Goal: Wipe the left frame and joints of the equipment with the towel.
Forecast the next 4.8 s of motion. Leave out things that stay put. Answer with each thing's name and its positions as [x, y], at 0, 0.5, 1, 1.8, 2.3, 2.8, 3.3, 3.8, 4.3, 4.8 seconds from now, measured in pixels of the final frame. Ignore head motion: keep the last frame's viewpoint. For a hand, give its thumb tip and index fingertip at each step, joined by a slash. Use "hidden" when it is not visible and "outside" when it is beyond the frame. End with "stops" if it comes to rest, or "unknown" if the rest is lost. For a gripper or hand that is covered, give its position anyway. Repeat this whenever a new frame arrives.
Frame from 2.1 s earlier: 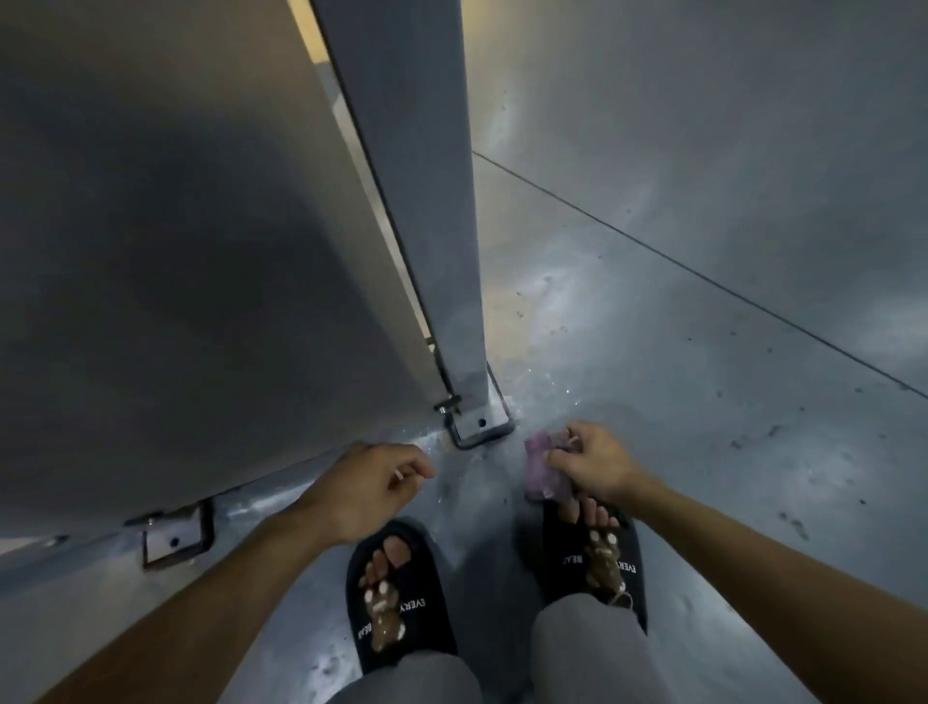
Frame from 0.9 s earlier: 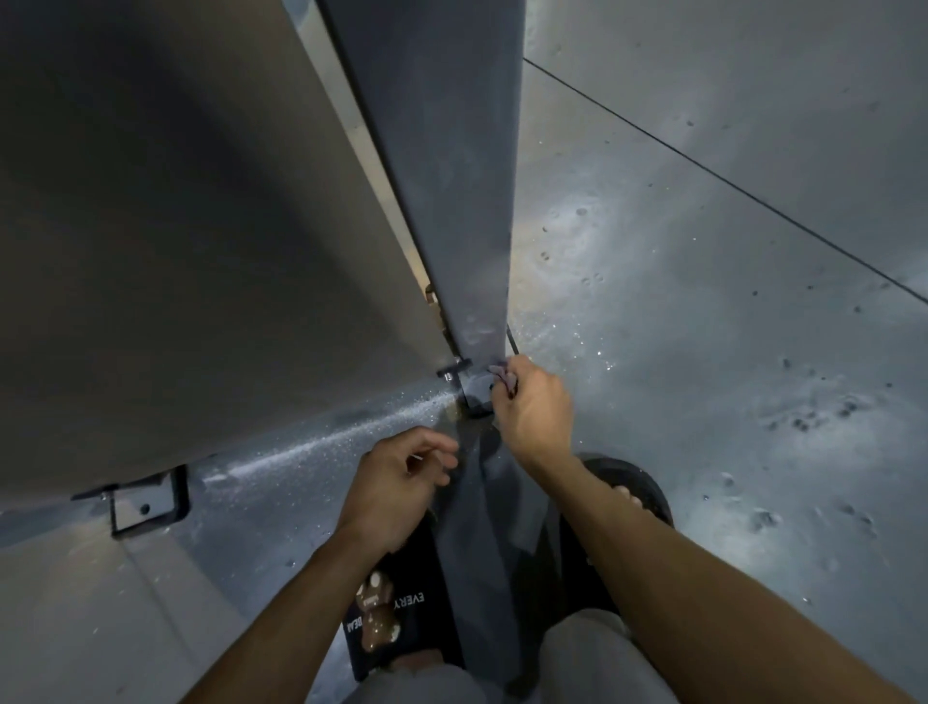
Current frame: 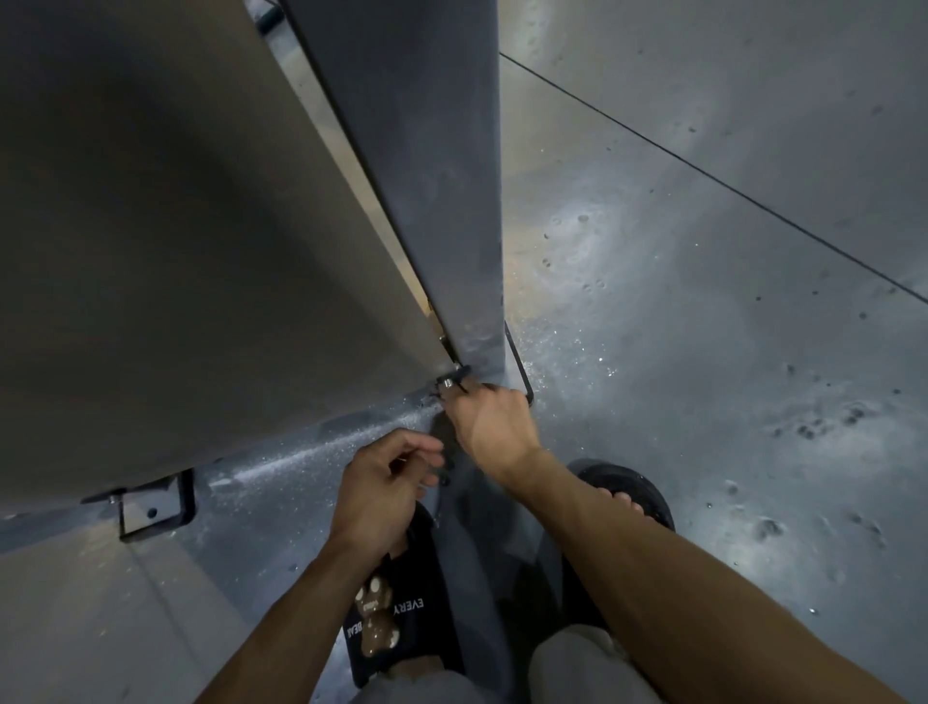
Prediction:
small purple towel: [473, 385] [496, 411] [486, 381] [487, 376] [485, 376] [474, 366] [482, 364] [484, 364] [474, 351] [469, 334]
left hand: [418, 459]/[440, 451] [432, 440]/[456, 435] [433, 417]/[457, 410] [435, 414]/[458, 408] [428, 412]/[450, 401] [430, 416]/[450, 406] [438, 404]/[457, 396] [436, 400]/[456, 396] [440, 385]/[467, 375] [432, 387]/[460, 375]
right hand: [466, 423]/[460, 415] [515, 397]/[519, 412] [491, 369]/[504, 370] [492, 374]/[503, 370] [485, 362]/[500, 366] [474, 369]/[486, 374] [490, 356]/[496, 357] [486, 351]/[497, 355] [485, 337]/[496, 339] [491, 322]/[502, 329]

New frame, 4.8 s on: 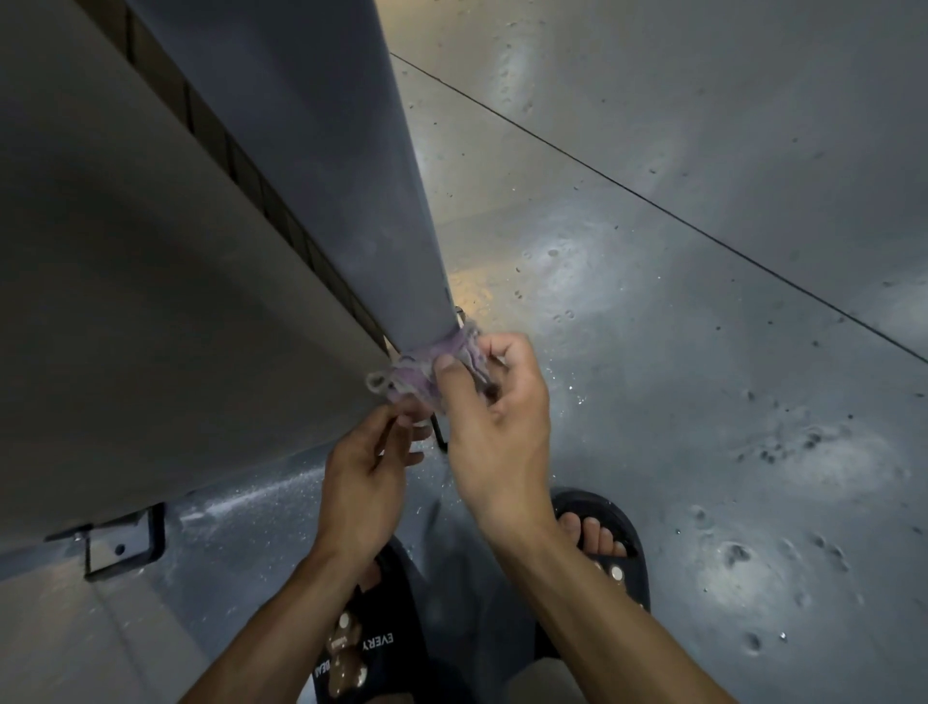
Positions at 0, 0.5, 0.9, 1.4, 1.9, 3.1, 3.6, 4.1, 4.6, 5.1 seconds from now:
small purple towel: [428, 369] [420, 366] [442, 388] [467, 406] [468, 416] [484, 374] [487, 368] [482, 365] [479, 362] [483, 371]
left hand: [400, 418]/[427, 406] [403, 420]/[429, 412] [406, 418]/[434, 404] [407, 422]/[426, 408] [407, 428]/[429, 413] [431, 427]/[453, 420] [444, 437]/[456, 406] [457, 441]/[479, 414] [452, 421]/[479, 413] [462, 425]/[490, 422]
right hand: [448, 357]/[459, 364] [434, 353]/[458, 363] [451, 376]/[472, 383] [468, 401]/[481, 404] [474, 413]/[486, 418] [486, 365]/[481, 369] [490, 364]/[481, 373] [490, 345]/[482, 364] stops

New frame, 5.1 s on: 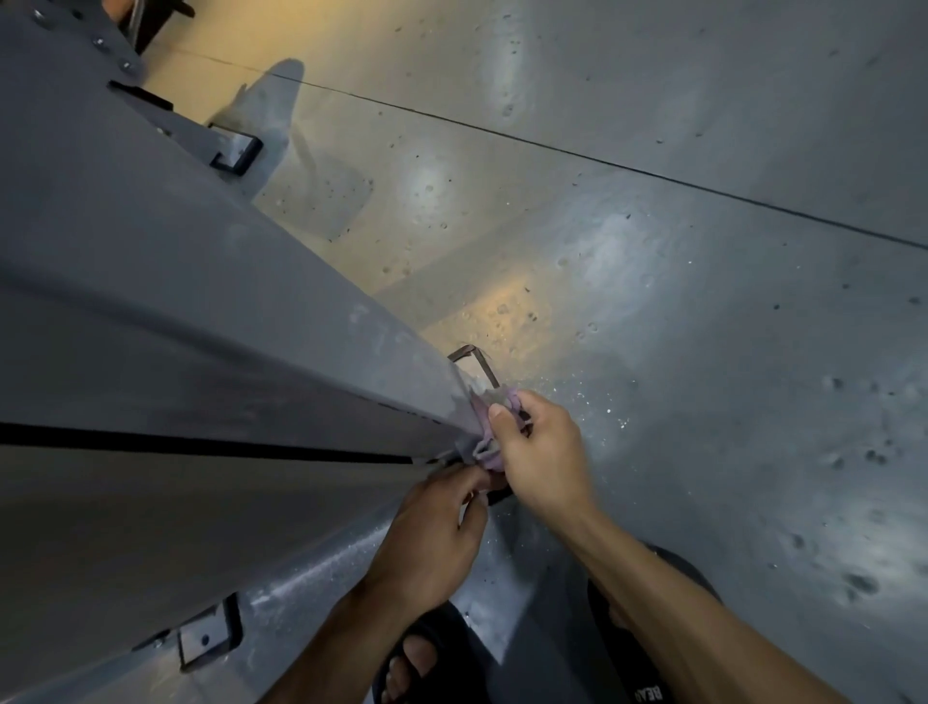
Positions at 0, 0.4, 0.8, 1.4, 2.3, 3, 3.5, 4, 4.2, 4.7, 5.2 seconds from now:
small purple towel: [492, 428] [526, 422] [488, 377] [486, 385] [476, 370] [473, 374] [462, 366] [439, 345] [465, 368] [450, 364] [435, 347]
left hand: [481, 491]/[511, 483] [473, 486]/[503, 458] [469, 483]/[498, 456] [471, 479]/[502, 456] [459, 491]/[489, 471] [475, 509]/[489, 448] [470, 496]/[482, 439] [467, 498]/[482, 443] [466, 498]/[480, 443] stops
right hand: [498, 404]/[493, 425] [529, 399]/[522, 417] [492, 374]/[484, 386] [491, 383]/[477, 391] [474, 361]/[465, 366] [471, 357]/[462, 371] [466, 352]/[460, 362] [446, 327]/[447, 348] [466, 354]/[462, 377] [454, 340]/[455, 371] [443, 324]/[439, 347]

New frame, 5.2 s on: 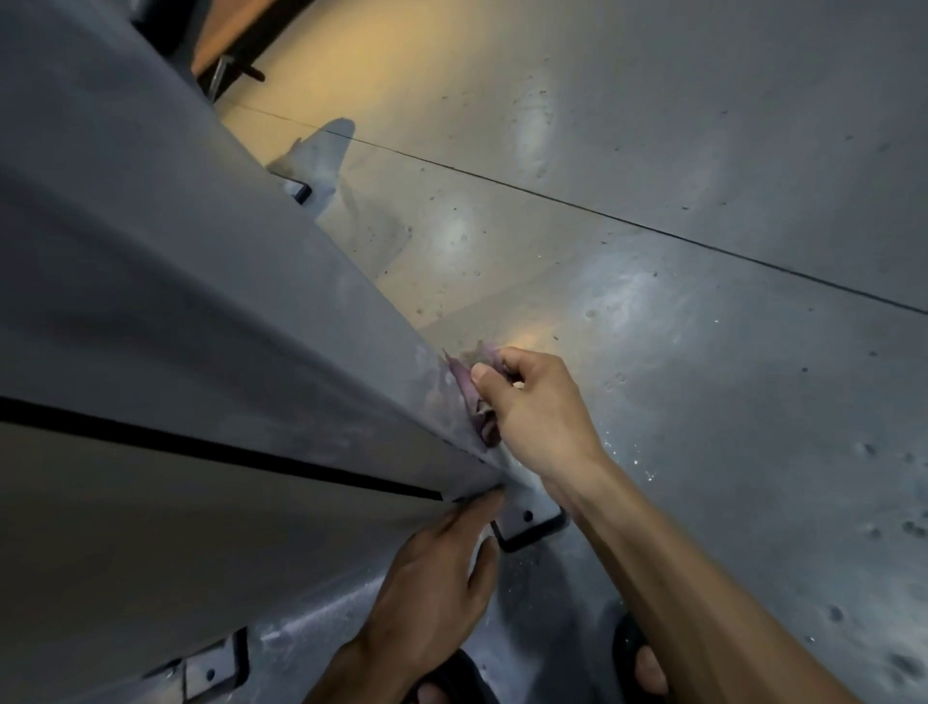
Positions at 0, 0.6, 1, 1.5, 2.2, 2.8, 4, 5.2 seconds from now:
small purple towel: [478, 389] [556, 408] [629, 374] [547, 435] [498, 433] [497, 431] [484, 393] [407, 305]
left hand: [493, 537]/[507, 485] [465, 609]/[498, 543] outside/[360, 591] [456, 621]/[500, 491] [436, 592]/[486, 485] [426, 592]/[488, 490] [411, 586]/[470, 495] [455, 608]/[509, 556]
right hand: [486, 368]/[483, 390] [556, 385]/[554, 417] [579, 338]/[606, 371] [558, 410]/[551, 420] [499, 409]/[518, 432] [500, 411]/[488, 424] [484, 372]/[486, 397] [397, 271]/[417, 305]

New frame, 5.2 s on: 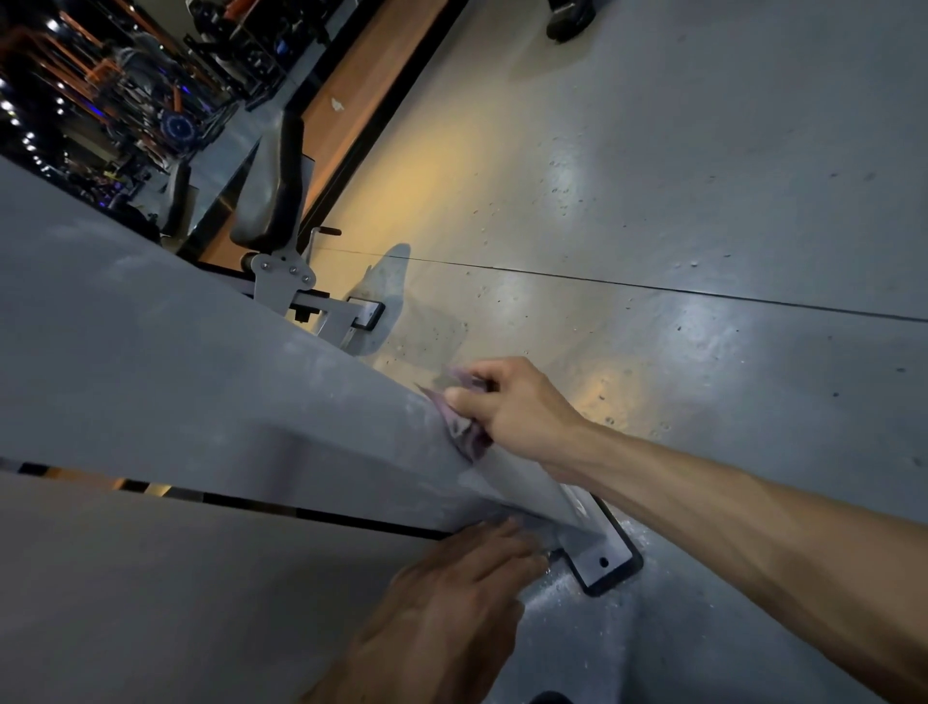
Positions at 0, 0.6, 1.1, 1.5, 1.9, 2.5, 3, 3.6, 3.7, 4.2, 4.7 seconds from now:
small purple towel: [463, 421] [528, 453] [551, 478] [561, 506] [546, 540] [468, 524] [463, 543] [450, 537] [401, 535] [379, 511] [329, 516]
left hand: [519, 613]/[553, 579] [522, 602]/[551, 586] [519, 599]/[548, 579] [511, 625]/[546, 600] [456, 622]/[504, 575] [357, 626]/[397, 604] [160, 668]/[211, 559] [175, 617]/[234, 535] [184, 616]/[237, 540] [184, 613]/[234, 552] [149, 632]/[213, 554]
right hand: [454, 398]/[467, 423] [530, 444]/[519, 445] [536, 465]/[537, 467] [544, 489]/[540, 493] [551, 517]/[556, 510] [474, 510]/[482, 509] [479, 542]/[478, 528] [470, 521]/[468, 529] [424, 507]/[424, 523] [402, 486]/[409, 499] [351, 475]/[353, 497]

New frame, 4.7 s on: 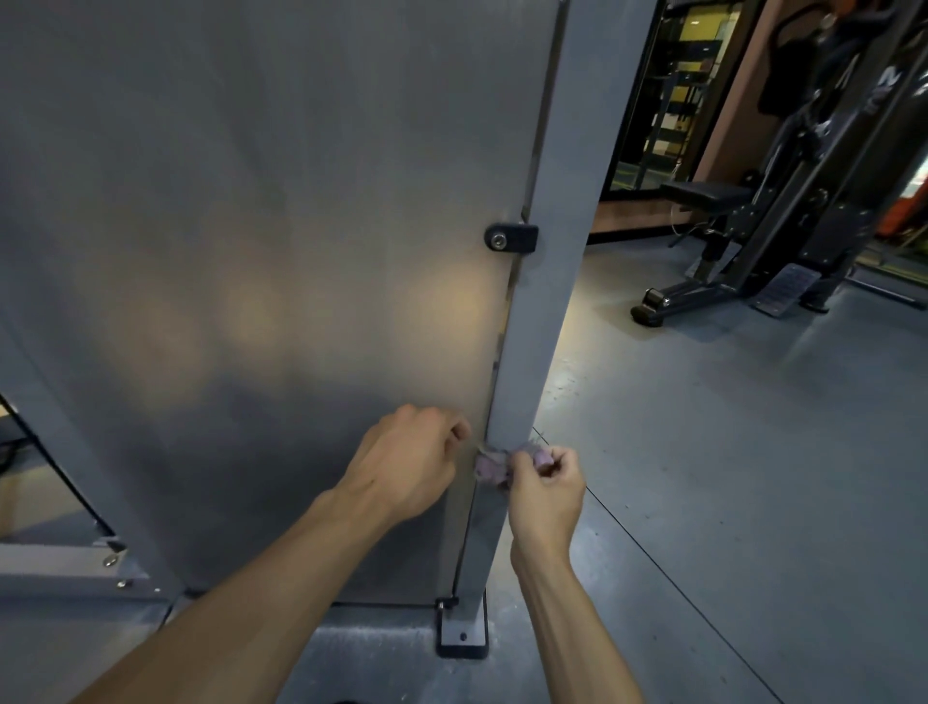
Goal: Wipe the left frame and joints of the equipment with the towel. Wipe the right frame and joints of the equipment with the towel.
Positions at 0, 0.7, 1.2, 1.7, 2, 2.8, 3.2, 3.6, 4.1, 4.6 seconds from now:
small purple towel: [505, 464] [538, 347] [534, 318] [540, 302] [528, 375] [543, 338] [546, 303] [554, 298] [544, 329] [534, 372]
left hand: [435, 447]/[462, 440] [435, 404]/[467, 386] [451, 359]/[485, 333] [456, 341]/[490, 306] [457, 338]/[489, 303] [464, 353]/[502, 321] [466, 337]/[506, 298] [523, 328]/[522, 269] [519, 320]/[520, 324] [496, 343]/[507, 334]
right hand: [520, 457]/[536, 466] [546, 348]/[571, 348] [546, 307]/[573, 318] [546, 291]/[570, 305] [546, 366]/[570, 380] [556, 323]/[575, 341] [560, 292]/[572, 303] [547, 317]/[578, 253] [557, 327]/[555, 327] [547, 384]/[578, 291]

